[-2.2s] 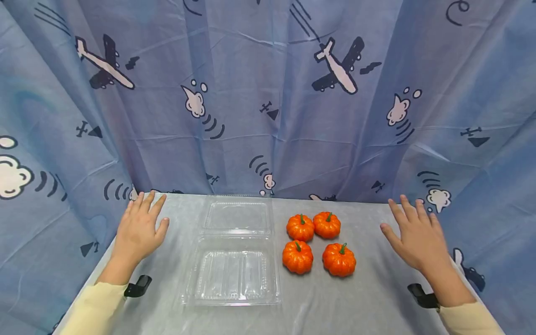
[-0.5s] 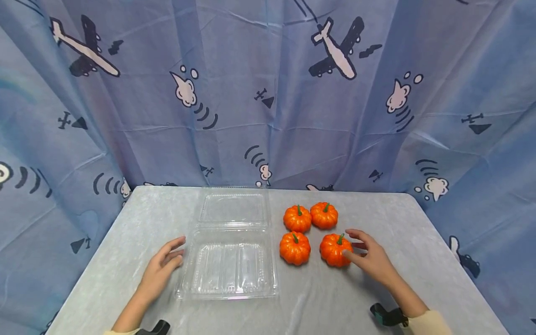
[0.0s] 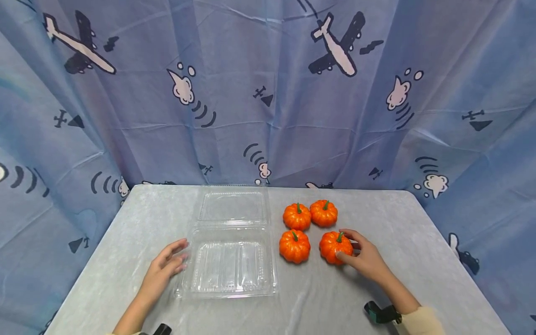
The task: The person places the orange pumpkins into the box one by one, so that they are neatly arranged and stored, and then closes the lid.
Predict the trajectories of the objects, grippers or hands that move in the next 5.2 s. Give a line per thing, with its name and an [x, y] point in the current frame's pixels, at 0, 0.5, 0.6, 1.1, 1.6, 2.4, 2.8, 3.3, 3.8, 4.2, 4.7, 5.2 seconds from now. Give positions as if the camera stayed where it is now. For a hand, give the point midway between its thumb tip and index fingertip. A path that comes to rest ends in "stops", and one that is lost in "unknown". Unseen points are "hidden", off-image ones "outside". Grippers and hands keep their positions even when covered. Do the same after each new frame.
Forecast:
small orange pumpkin: [336, 248] [334, 248] [334, 247] [335, 243] [328, 236] [292, 232] [273, 235] [250, 241] [231, 250] [219, 260] [211, 268] [209, 273]
right hand: [346, 240] [345, 241] [345, 240] [346, 236] [340, 229] [305, 227] [284, 230] [261, 235] [242, 245] [228, 254] [220, 262] [219, 268]

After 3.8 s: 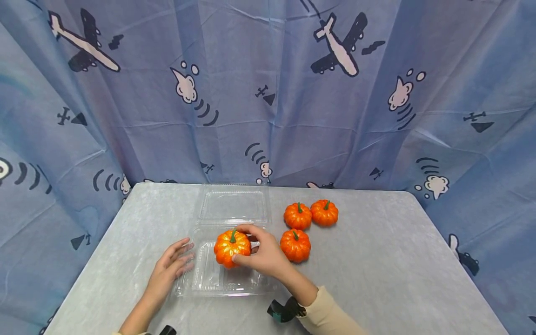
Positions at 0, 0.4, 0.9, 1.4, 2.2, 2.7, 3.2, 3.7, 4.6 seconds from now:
small orange pumpkin: [232, 248] [220, 259] [212, 267] [210, 271] stops
right hand: [243, 243] [229, 253] [221, 261] [220, 266] [218, 266] [224, 257] [242, 242] [266, 229] [304, 228]

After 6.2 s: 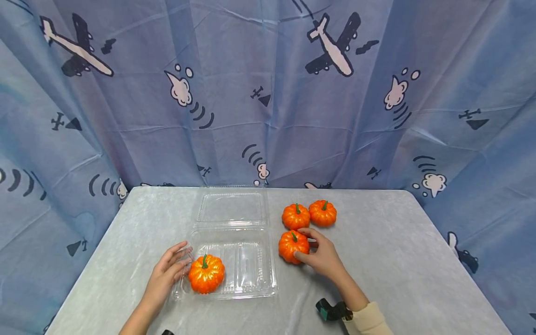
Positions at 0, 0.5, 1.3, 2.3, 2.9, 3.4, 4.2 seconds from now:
small orange pumpkin: [293, 247] [293, 244] [269, 248] [244, 264] [242, 270] stops
right hand: [305, 242] [305, 239] [281, 243] [254, 259] [250, 264] [249, 269] [252, 260]

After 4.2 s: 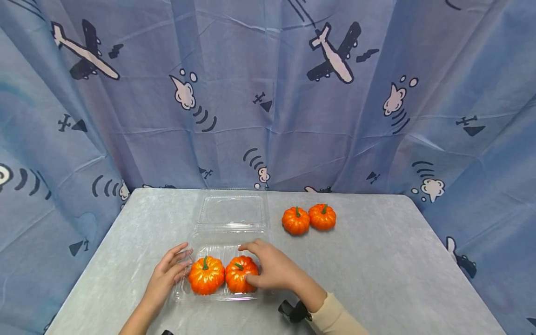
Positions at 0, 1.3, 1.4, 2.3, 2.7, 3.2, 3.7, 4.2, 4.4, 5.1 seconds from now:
small orange pumpkin: [322, 217] [322, 217] [322, 217] [322, 217] [322, 217] [322, 217] [321, 216] [324, 215] [326, 212] [315, 207]
right hand: [253, 262] [311, 206] [314, 204] [333, 205] [334, 208] [334, 210] [335, 211] [339, 209] [340, 207] [328, 202]

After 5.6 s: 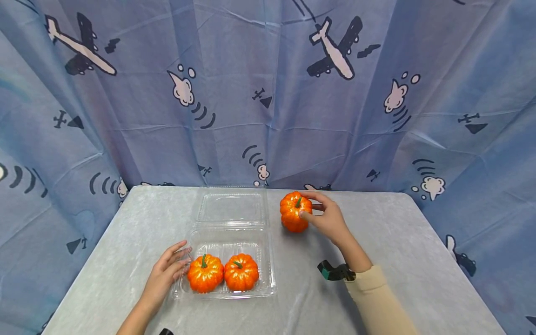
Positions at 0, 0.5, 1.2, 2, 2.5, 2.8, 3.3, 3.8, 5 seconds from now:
small orange pumpkin: [296, 207] [272, 210] [243, 215] [221, 231] [215, 237] [213, 240] stops
right hand: [309, 203] [286, 205] [254, 211] [230, 226] [222, 235] [221, 237] [221, 236] [222, 236] [223, 240]

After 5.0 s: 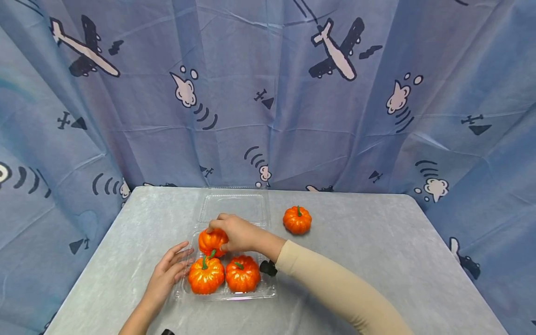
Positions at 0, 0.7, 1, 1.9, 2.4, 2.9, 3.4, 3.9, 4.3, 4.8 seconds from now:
right hand: [225, 240] [224, 243] [223, 242] [236, 225] [256, 212] [280, 201] [303, 196] [309, 204] [310, 210] [309, 213]

